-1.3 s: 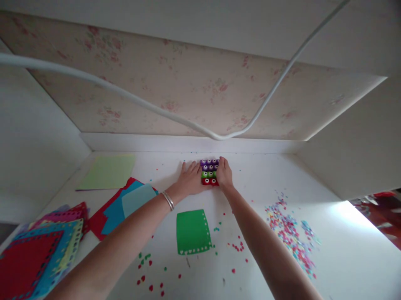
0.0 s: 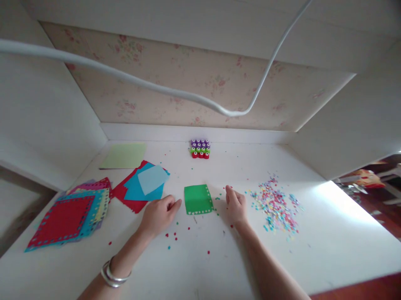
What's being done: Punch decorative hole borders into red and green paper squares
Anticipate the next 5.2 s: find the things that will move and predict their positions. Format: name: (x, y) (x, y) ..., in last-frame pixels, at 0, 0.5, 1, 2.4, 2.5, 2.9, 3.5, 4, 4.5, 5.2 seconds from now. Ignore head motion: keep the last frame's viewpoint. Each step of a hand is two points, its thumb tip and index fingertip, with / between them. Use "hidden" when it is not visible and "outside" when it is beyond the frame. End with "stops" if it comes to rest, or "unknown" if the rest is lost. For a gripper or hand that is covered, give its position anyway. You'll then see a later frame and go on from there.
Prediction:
left hand: (179, 201)/(169, 212) (182, 204)/(173, 215) (181, 204)/(173, 215) (181, 204)/(173, 214) (181, 204)/(173, 214) (182, 204)/(173, 214) (182, 204)/(174, 214) (182, 204)/(173, 214) (181, 204)/(174, 214) (196, 218)/(199, 205)
right hand: (228, 185)/(230, 203) (224, 183)/(228, 197) (223, 182)/(228, 196) (220, 183)/(226, 198) (220, 183)/(225, 198) (221, 185)/(226, 197) (222, 183)/(227, 196) (223, 183)/(227, 196) (224, 181)/(227, 196) (222, 182)/(217, 174)

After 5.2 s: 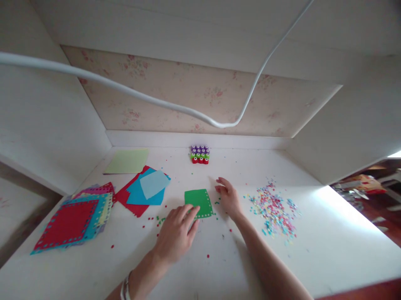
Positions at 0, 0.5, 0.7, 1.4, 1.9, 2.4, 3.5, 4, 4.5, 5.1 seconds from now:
green paper square: (199, 203) (195, 210) (192, 210) (189, 210) stops
red craft punch: (206, 161) (205, 163) (207, 171) (210, 208) (204, 210) (203, 210) (202, 212) (203, 211) (203, 212) (198, 219)
left hand: (196, 221)/(199, 208) (194, 226)/(195, 221) (189, 220)/(187, 221) (184, 218)/(181, 198) (186, 208)/(184, 205) (186, 209)/(184, 206) (186, 209)/(183, 207) (186, 209)/(183, 206) (186, 208)/(183, 205) (187, 211)/(183, 206)
right hand: (221, 187)/(216, 179) (209, 166)/(203, 161) (209, 173)/(207, 171) (214, 212)/(214, 203) (209, 216)/(207, 207) (207, 217)/(206, 208) (206, 217)/(205, 209) (206, 217)/(205, 209) (205, 218)/(204, 210) (202, 224)/(199, 217)

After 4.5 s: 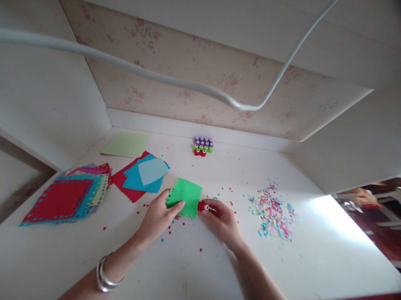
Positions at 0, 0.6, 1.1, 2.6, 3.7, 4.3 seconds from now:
red craft punch: (202, 207) (197, 214) (196, 216) (190, 220) stops
left hand: (184, 200)/(181, 196) (184, 203)/(181, 197) (185, 207)/(183, 188) (185, 214)/(188, 207) stops
right hand: (203, 212)/(203, 204) (198, 218)/(196, 211) (204, 209)/(201, 208) (191, 213)/(199, 216) (193, 212)/(211, 228) (194, 212)/(209, 228)

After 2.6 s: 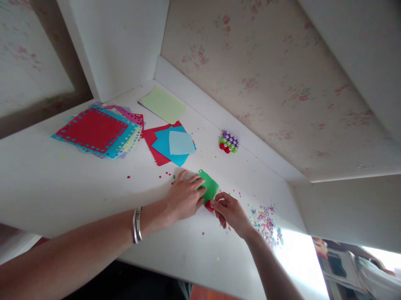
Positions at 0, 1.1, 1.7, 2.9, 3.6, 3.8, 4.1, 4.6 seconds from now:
green paper square: (206, 187) (206, 186) (207, 189) (208, 184) (207, 182) (203, 181) (201, 182) (210, 171)
red craft punch: (209, 206) (209, 206) (209, 206) (253, 196) (251, 190) stops
red craft punch: (227, 150) (227, 150) (227, 150) (227, 150) (227, 150) (227, 150) (227, 149) (227, 169)
left hand: (204, 198)/(207, 193) (204, 199)/(207, 194) (205, 200)/(208, 195) (202, 188)/(204, 179) (200, 182)/(203, 171) (195, 180)/(201, 167) (193, 179)/(198, 174) (209, 173)/(202, 168)
right hand: (211, 200)/(214, 205) (209, 199)/(222, 220) (211, 200)/(220, 219) (257, 198)/(253, 195) (254, 192)/(250, 187) (246, 180)/(245, 172) (233, 154)/(231, 145) (232, 171)/(229, 166)

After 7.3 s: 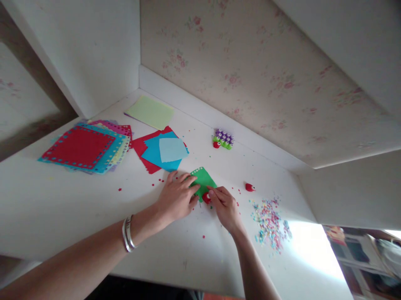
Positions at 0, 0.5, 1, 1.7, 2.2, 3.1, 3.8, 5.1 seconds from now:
green paper square: (202, 183) (203, 184) (203, 183) (202, 183) (202, 184) (201, 182) (200, 185) (202, 173)
red craft punch: (207, 197) (206, 198) (206, 198) (206, 199) (213, 206) (253, 188) hidden (250, 187)
red craft punch: (216, 145) (216, 145) (216, 145) (216, 145) (216, 145) (216, 145) (216, 145) (210, 189)
left hand: (199, 195)/(201, 189) (200, 194)/(201, 190) (200, 195)/(202, 190) (200, 194)/(202, 190) (199, 193)/(202, 189) (193, 186)/(197, 177) (191, 185)/(197, 169) (202, 180)/(194, 189)
right hand: (212, 191)/(205, 189) (211, 192)/(204, 193) (210, 192)/(203, 196) (209, 191)/(203, 199) (218, 201)/(212, 196) (261, 192)/(255, 188) (230, 156)/(224, 146) (213, 192)/(214, 188)

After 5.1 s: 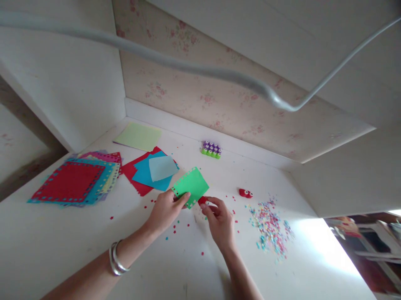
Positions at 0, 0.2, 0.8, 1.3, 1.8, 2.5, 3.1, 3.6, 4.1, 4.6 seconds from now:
green paper square: (191, 187) (191, 187) (193, 191) (195, 191) (193, 194) stops
red craft punch: (203, 202) (202, 202) (202, 202) (202, 202) (200, 207) stops
left hand: (191, 194)/(186, 205) (190, 194)/(184, 207) (190, 195)/(189, 199) (191, 197)/(192, 195) (194, 204)/(193, 201) (190, 209)/(193, 198) stops
right hand: (204, 204)/(205, 200) (202, 205)/(204, 201) (202, 206)/(204, 202) (202, 206)/(204, 201) (199, 207)/(199, 205) (201, 200)/(195, 198) (200, 200)/(194, 202) (200, 200)/(195, 202) (198, 200)/(193, 200) (208, 209)/(203, 204)

